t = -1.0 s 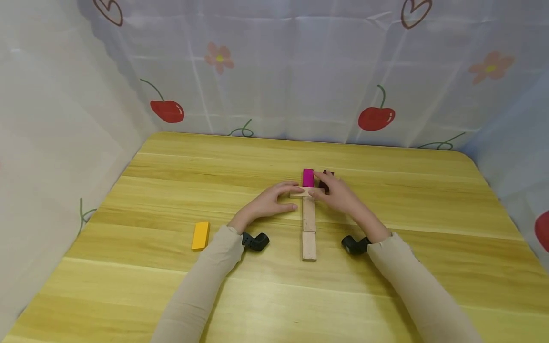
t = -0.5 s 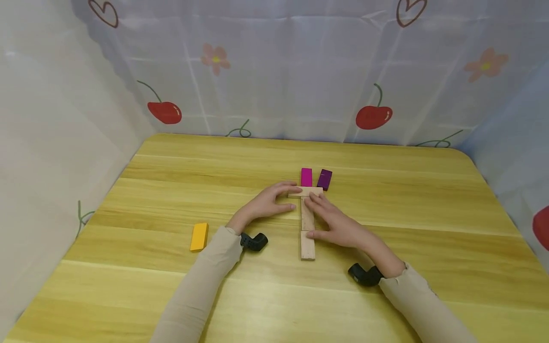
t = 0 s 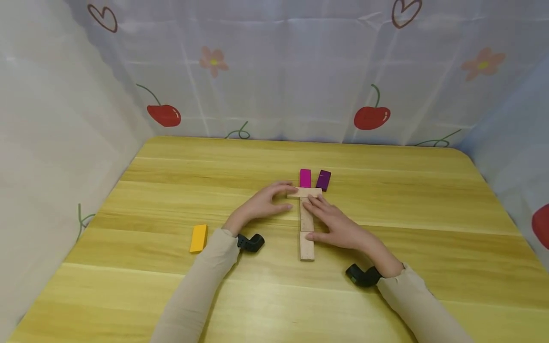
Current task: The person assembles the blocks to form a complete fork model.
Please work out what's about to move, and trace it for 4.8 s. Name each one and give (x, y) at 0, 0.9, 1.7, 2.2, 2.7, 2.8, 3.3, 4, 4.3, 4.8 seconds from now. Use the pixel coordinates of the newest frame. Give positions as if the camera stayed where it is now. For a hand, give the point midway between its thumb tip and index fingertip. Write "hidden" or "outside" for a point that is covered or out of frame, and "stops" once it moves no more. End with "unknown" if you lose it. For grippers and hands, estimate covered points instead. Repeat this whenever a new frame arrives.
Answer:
yellow rectangular block: (198, 238) (198, 238) (204, 226) (204, 226) (204, 219) (204, 219) (202, 208) (239, 187) (261, 179) (277, 174)
left hand: (297, 198) (218, 215) (212, 225) (213, 226) (209, 221) (209, 220) (206, 210) (243, 188) (265, 180) (282, 174)

